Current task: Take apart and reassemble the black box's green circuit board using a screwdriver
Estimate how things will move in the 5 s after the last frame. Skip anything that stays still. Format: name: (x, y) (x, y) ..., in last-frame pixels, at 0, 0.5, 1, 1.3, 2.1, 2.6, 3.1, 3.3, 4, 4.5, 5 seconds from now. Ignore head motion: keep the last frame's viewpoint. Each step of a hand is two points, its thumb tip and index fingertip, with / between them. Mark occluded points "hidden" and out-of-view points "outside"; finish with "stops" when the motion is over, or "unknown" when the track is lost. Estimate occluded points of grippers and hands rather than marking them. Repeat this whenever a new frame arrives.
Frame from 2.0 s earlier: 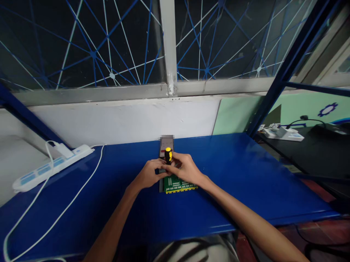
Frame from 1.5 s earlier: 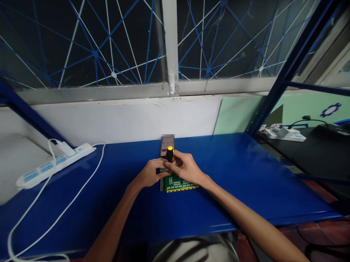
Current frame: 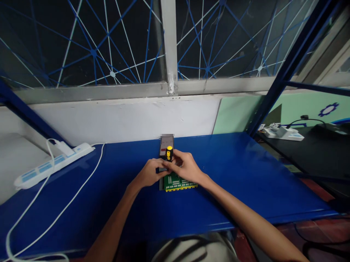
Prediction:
black and yellow screwdriver: (170, 155) (174, 151) (210, 131) (214, 147) (209, 153) (207, 151) stops
green circuit board with yellow ports: (180, 181) (180, 181) (181, 180) (182, 181) (181, 179) (180, 181) (180, 162) (181, 150) (181, 154) (178, 154) (177, 155)
left hand: (171, 171)/(171, 172) (170, 174)/(173, 171) (181, 167)/(181, 168) (201, 163)/(204, 164) (176, 184)/(177, 172) (169, 191)/(170, 175) (168, 172)/(167, 154) (172, 162)/(167, 146) (170, 166)/(169, 149) (165, 152)/(168, 159) (165, 150)/(168, 157)
right hand: (166, 164)/(170, 163) (170, 158)/(170, 155) (201, 138)/(206, 140) (207, 149)/(212, 153) (205, 154)/(211, 152) (194, 192)/(193, 171) (194, 170)/(194, 153) (195, 158)/(195, 143) (193, 160)/(193, 147) (196, 150)/(196, 159) (195, 154)/(191, 156)

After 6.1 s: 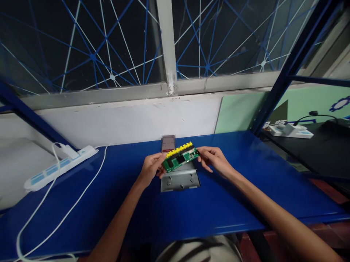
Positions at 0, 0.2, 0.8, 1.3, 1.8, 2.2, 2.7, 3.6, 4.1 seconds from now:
black and yellow screwdriver: (206, 154) (206, 154) (206, 154) (206, 154) (206, 154) (206, 154) (206, 154) (208, 155) (215, 142)
green circuit board with yellow ports: (180, 157) (182, 163) (181, 155) (180, 152) (181, 164) (182, 178) (182, 182) stops
left hand: (166, 155)/(167, 163) (172, 160)/(169, 170) (166, 152)/(169, 159) (166, 152)/(168, 150) (171, 173)/(174, 155) (172, 193)/(175, 173) (172, 198)/(176, 176) (173, 196)/(177, 175) (176, 195)/(179, 174)
right hand: (199, 151)/(196, 156) (195, 156)/(197, 162) (200, 151)/(196, 154) (199, 152)/(194, 149) (192, 168)/(192, 158) (195, 188)/(192, 169) (196, 196)/(191, 173) (204, 156)/(208, 151) (214, 137)/(215, 134)

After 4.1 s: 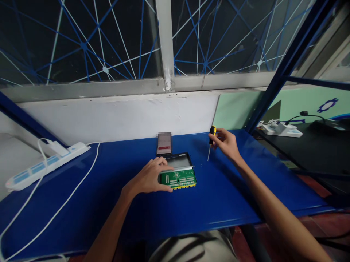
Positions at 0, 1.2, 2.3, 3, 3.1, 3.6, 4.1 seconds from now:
black and yellow screwdriver: (212, 139) (199, 145) (195, 150) (182, 161) (182, 161) (179, 164) (179, 164)
left hand: (172, 192)/(175, 171) (186, 177)/(184, 171) (185, 178)/(184, 175) (182, 180)/(184, 179) stops
right hand: (210, 135)/(211, 132) (201, 144)/(202, 139) (194, 153)/(197, 143) (184, 169)/(182, 154) (184, 169)/(181, 154) stops

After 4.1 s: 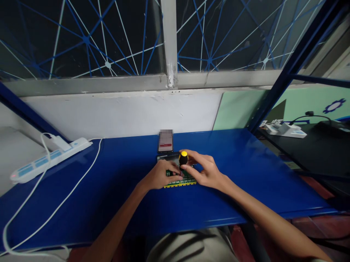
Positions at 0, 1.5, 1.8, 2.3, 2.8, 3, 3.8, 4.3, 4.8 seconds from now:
right hand: (185, 167)/(181, 152) (180, 168)/(179, 146) (181, 165)/(172, 148) (182, 168)/(172, 146) (181, 168)/(173, 147) stops

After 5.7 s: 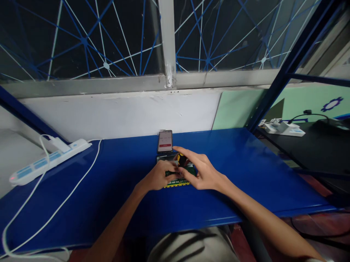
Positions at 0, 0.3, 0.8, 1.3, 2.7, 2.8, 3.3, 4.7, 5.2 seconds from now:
black and yellow screwdriver: (181, 160) (181, 161) (182, 161) (182, 160) (210, 137) (210, 136) (201, 140) stops
left hand: (185, 175)/(179, 181) (184, 178)/(182, 176) (184, 175)/(183, 178) (184, 175)/(183, 179) (188, 183)/(188, 170) (187, 173)/(187, 166) (188, 170)/(187, 171) (185, 166)/(184, 170) (186, 166)/(184, 169)
right hand: (185, 169)/(174, 148) (183, 168)/(173, 150) (181, 169)/(174, 152) (179, 169)/(175, 151) (206, 140)/(208, 127) (205, 140)/(208, 126) (195, 143)/(201, 131) (197, 143)/(204, 129) (196, 144)/(203, 129)

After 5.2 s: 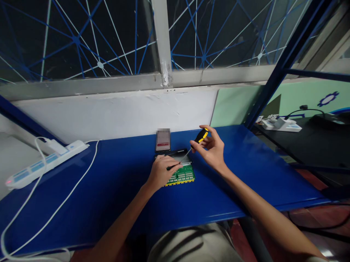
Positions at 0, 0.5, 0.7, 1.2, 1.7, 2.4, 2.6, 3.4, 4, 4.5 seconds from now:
black and yellow screwdriver: (200, 138) (200, 138) (202, 137) (196, 142) (195, 143) (192, 146) stops
left hand: (183, 165)/(181, 168) (183, 166)/(182, 169) (183, 166)/(181, 168) (177, 162)/(181, 160) (175, 161)/(182, 159) (179, 162)/(180, 163) stops
right hand: (192, 143)/(200, 128) (193, 143)/(200, 127) (195, 141)/(202, 126) (192, 147)/(194, 131) (190, 149)/(192, 133) (191, 151)/(189, 134) (191, 151)/(188, 134) (189, 152)/(186, 133) stops

